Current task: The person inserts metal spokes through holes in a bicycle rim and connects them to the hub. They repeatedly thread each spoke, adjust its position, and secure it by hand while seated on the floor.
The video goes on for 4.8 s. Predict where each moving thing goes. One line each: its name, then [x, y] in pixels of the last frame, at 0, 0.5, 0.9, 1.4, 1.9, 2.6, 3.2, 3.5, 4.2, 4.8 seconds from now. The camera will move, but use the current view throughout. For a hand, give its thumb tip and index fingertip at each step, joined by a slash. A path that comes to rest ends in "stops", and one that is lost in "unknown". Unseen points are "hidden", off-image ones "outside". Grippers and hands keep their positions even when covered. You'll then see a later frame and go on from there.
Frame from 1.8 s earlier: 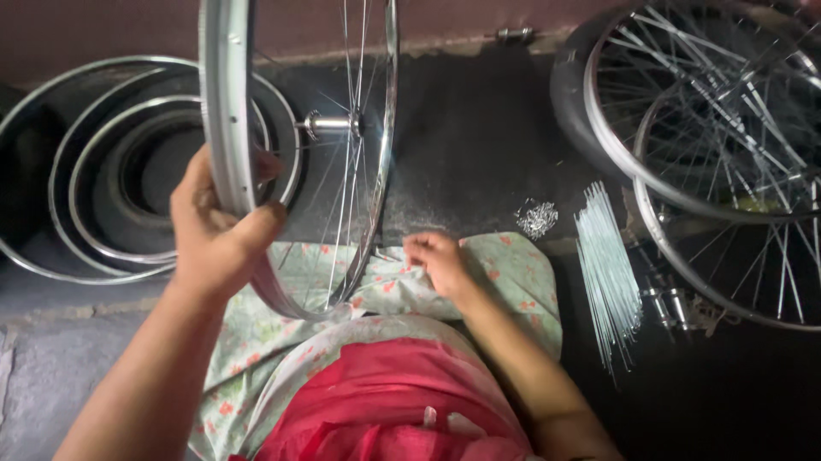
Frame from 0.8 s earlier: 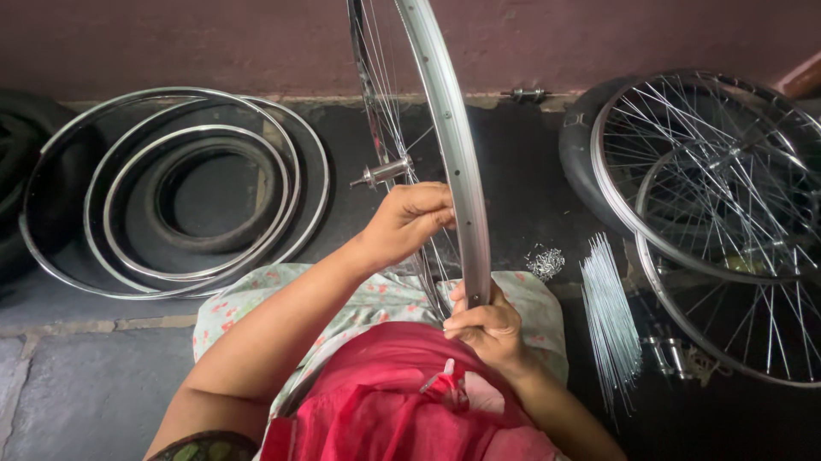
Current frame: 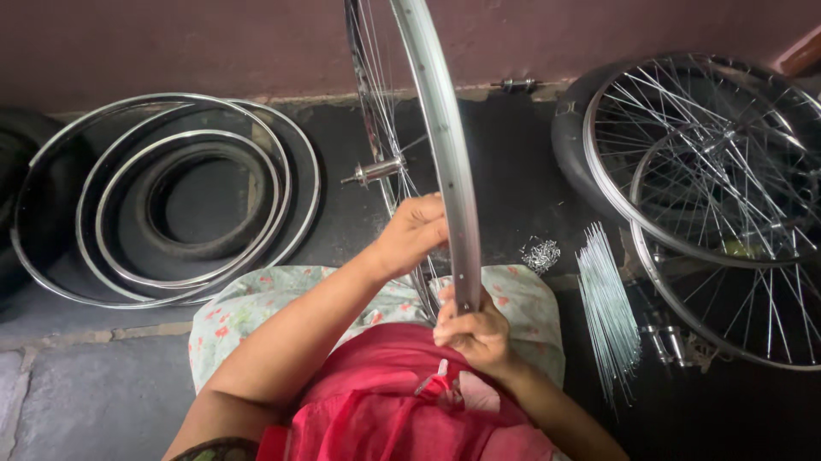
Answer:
small metal spoke nipple: hidden hidden [489, 233] hidden hidden hidden hidden hidden hidden [465, 232]
left hand: [453, 224]/[463, 236] [462, 221]/[471, 225] [462, 218]/[468, 220] [462, 217]/[470, 217] [443, 220]/[454, 219] [452, 223]/[469, 211] [459, 225]/[472, 223] [450, 225]/[470, 216] [463, 223]/[479, 230] [454, 224]/[462, 229]
right hand: [438, 340]/[440, 331] [527, 288]/[527, 279] [498, 237]/[504, 230] [475, 227]/[478, 217] [452, 241]/[449, 227] [476, 246]/[468, 226] [461, 308]/[495, 289] [458, 307]/[489, 292] [459, 310]/[485, 297] [454, 307]/[470, 293]

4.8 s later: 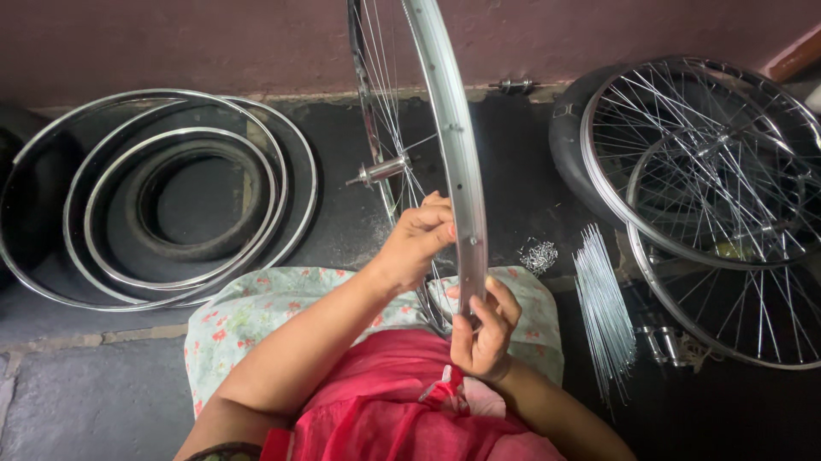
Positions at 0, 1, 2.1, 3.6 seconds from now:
partly laced silver bicycle wheel: [418, 159] [423, 159] [422, 159] [334, 140]
left hand: [462, 232]/[469, 237] [468, 222]/[483, 230] [459, 230]/[474, 228] [202, 233]/[211, 172]
right hand: [460, 313]/[477, 300] [459, 308]/[470, 293] [456, 311]/[469, 297] [405, 303]/[395, 286]

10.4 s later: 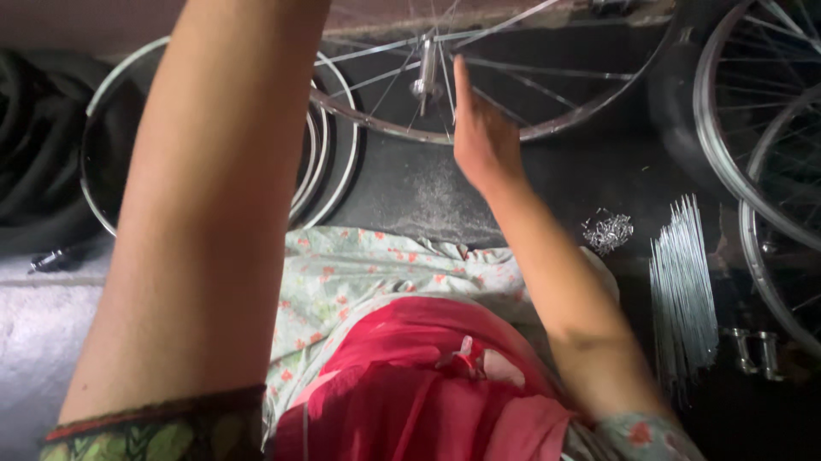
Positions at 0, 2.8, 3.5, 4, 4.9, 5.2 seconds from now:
partly laced silver bicycle wheel: hidden hidden [435, 73] [426, 69] [303, 90] [306, 80]
thin metal spoke: [446, 79] outside outside hidden hidden hidden
right hand: [460, 117]/[468, 62] [437, 6]/outside [451, 17]/[459, 7] [433, 41]/[431, 30] [576, 193]/[576, 182] [590, 210]/[590, 194]

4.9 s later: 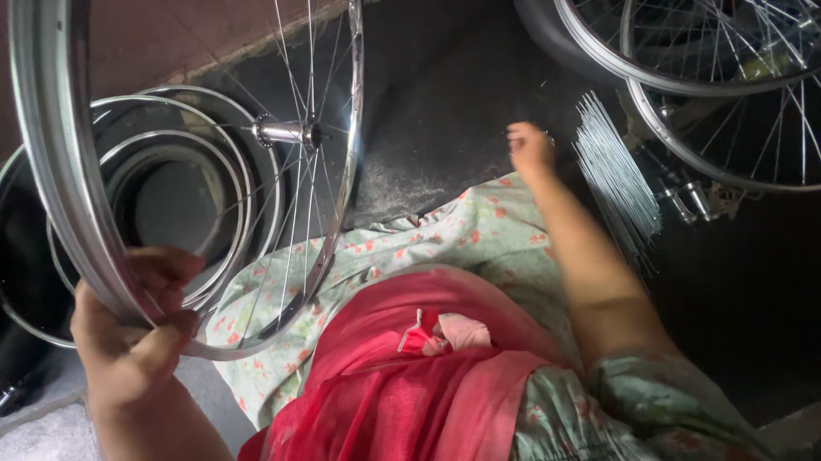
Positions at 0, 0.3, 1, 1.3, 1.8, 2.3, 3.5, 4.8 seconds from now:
partly laced silver bicycle wheel: [205, 128] [203, 117] [229, 106] [290, 88] [362, 85] [363, 82] [365, 72] [357, 82]
left hand: [185, 319]/[161, 283] [151, 287]/[128, 246] [133, 223]/[116, 167] [289, 146]/[254, 81] [451, 155]/[455, 103] [434, 116]/[436, 116] [433, 102]/[445, 93] [431, 114]/[437, 98]
right hand: [511, 136]/[506, 126] [529, 147]/[523, 133] [530, 131]/[532, 127] [477, 172]/[474, 164] [461, 239]/[460, 233] [461, 234]/[459, 231] [466, 104]/[466, 92] [461, 136]/[436, 110]

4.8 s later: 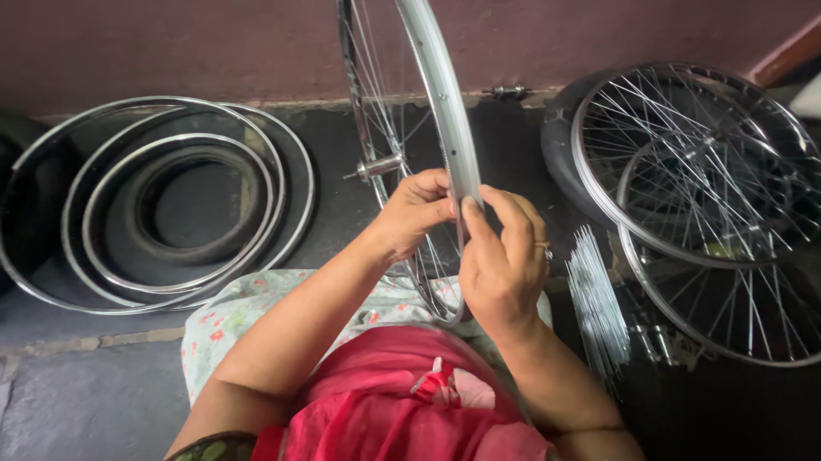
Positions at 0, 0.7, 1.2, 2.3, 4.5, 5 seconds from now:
partly laced silver bicycle wheel: [410, 159] [413, 156] [413, 157] [412, 156] hidden [383, 135]
right hand: [480, 225]/[469, 199] [491, 261]/[509, 228] [452, 305]/[487, 274] [448, 304]/[481, 277] [515, 260]/[536, 227] [488, 253]/[481, 251]

